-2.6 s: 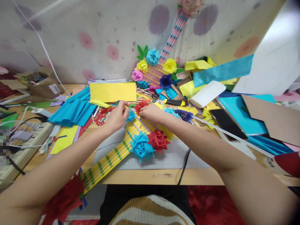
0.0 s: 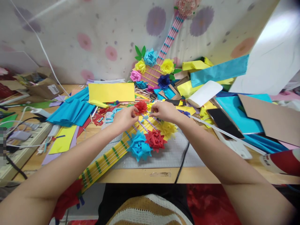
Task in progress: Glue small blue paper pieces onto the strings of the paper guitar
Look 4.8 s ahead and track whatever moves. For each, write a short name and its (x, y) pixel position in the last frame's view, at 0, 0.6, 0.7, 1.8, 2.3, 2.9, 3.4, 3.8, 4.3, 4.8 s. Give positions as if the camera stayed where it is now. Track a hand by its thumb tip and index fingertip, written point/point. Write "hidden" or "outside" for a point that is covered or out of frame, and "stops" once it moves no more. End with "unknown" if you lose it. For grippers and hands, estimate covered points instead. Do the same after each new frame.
blue hot glue gun: (183, 113) (183, 113) (183, 113) (183, 113) (183, 113) (182, 114) (181, 115) (193, 102) (167, 108) (165, 109)
left hand: (137, 117)/(137, 113) (144, 115)/(144, 116) (144, 114)/(143, 116) (141, 117)/(139, 106) (125, 112)/(126, 110) (136, 118)/(135, 114) (138, 116)/(137, 116) (141, 115)/(139, 116) stops
right hand: (150, 116)/(153, 114) (145, 118)/(148, 115) (145, 117)/(147, 115) (145, 119)/(141, 113) (146, 119)/(143, 115) (168, 118)/(166, 118) (182, 122)/(187, 122) (186, 108)/(185, 111) (163, 116)/(167, 118) (162, 115)/(165, 117)

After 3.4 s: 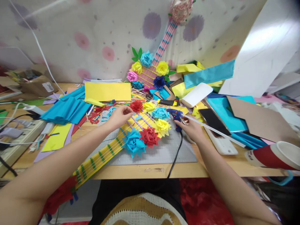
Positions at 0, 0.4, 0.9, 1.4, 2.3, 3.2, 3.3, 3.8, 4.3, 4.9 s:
blue hot glue gun: (175, 114) (185, 101) (160, 107) (159, 107) (159, 107) (187, 105) (183, 108) (176, 113) stops
left hand: (134, 114)/(132, 114) (136, 113)/(135, 114) (138, 113)/(137, 113) (138, 113)/(137, 113) (138, 113)/(137, 114) (127, 110)/(125, 108) (125, 111)/(125, 109) (123, 114)/(122, 111) (130, 114)/(130, 113) (130, 119)/(130, 96)
right hand: (175, 121)/(180, 121) (178, 107)/(178, 110) (157, 113)/(161, 116) (156, 113)/(160, 115) (156, 114)/(158, 114) (181, 108)/(180, 113) (177, 111)/(177, 116) (177, 122)/(182, 119) (149, 117)/(152, 115) (133, 116)/(132, 111)

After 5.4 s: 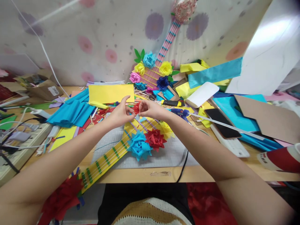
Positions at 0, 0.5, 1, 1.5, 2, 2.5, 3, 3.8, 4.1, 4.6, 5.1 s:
left hand: (136, 116)/(131, 97) (137, 117)/(135, 97) (136, 118)/(137, 116) (129, 115)/(130, 115) (129, 115)/(129, 115) (129, 115)/(129, 115) (128, 114)/(129, 115) (125, 103)/(124, 103) (123, 97)/(120, 97) (99, 88)/(100, 90) (101, 110)/(95, 110)
right hand: (139, 115)/(140, 110) (139, 116)/(139, 112) (146, 110)/(146, 106) (140, 115)/(139, 112) (134, 113)/(135, 111) (133, 115)/(132, 113) (133, 113)/(132, 112) (137, 115)/(135, 108) (146, 110)/(149, 106) (150, 111)/(154, 117) (148, 120)/(144, 116)

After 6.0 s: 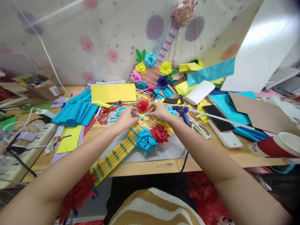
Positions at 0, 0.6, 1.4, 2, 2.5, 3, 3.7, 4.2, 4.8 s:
blue hot glue gun: (182, 111) (182, 111) (182, 111) (182, 111) (185, 104) (159, 103) (157, 104) (158, 101) (182, 106)
thin blue paper strip: (136, 114) (141, 114) (144, 112) (139, 111) (139, 113) (139, 114) (138, 113) (137, 113) (124, 109)
left hand: (138, 118)/(138, 111) (140, 115)/(139, 112) (146, 114)/(142, 111) (139, 110)/(138, 109) (138, 113)/(138, 111) (139, 115)/(137, 111) (137, 115)/(136, 111) (140, 115)/(137, 111) (125, 108)/(120, 108)
right hand: (147, 116)/(149, 110) (145, 115)/(147, 109) (145, 114)/(147, 110) (186, 121)/(191, 125) (180, 107)/(182, 109) (155, 110)/(161, 112) (154, 109)/(161, 113) (155, 107)/(160, 110) (179, 107)/(180, 110)

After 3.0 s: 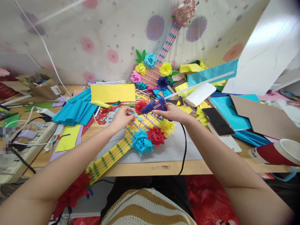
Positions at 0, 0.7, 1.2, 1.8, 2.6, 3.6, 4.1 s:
blue hot glue gun: (156, 106) (154, 106) (154, 103) (180, 107) (179, 110) stops
thin blue paper strip: (135, 115) (135, 115) (134, 115) (121, 110) (118, 112) (128, 111) (127, 110)
left hand: (136, 116)/(134, 112) (134, 116)/(133, 112) (137, 116)/(134, 112) (122, 110)/(117, 109) (123, 117)/(119, 116) (131, 113)/(126, 109) (129, 112)/(124, 109)
right hand: (152, 112)/(158, 114) (150, 111)/(158, 115) (151, 109)/(157, 112) (177, 109)/(179, 112) (169, 121)/(172, 121) (132, 115)/(133, 113) (136, 112)/(137, 110)

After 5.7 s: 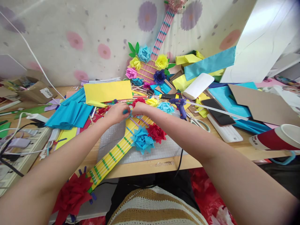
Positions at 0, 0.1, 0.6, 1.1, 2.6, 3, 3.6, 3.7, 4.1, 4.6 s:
blue hot glue gun: (179, 104) (179, 104) (179, 104) (179, 104) (179, 104) (179, 104) (179, 104) (179, 104) (179, 104) (184, 96)
left hand: (129, 113)/(130, 113) (128, 113)/(130, 113) (128, 113)/(130, 113) (128, 113)/(129, 113) (133, 113)/(128, 110) (138, 106)/(136, 109) (140, 113)/(135, 107) (139, 112)/(135, 108) (139, 112)/(138, 111) (139, 115)/(138, 113)
right hand: (133, 116)/(132, 112) (134, 117)/(133, 114) (133, 114)/(134, 114) (131, 114)/(134, 105) (144, 113)/(141, 108) (142, 110)/(139, 103) (148, 111)/(146, 107) (156, 112)/(157, 110) (180, 112)/(186, 113) (179, 101)/(179, 102)

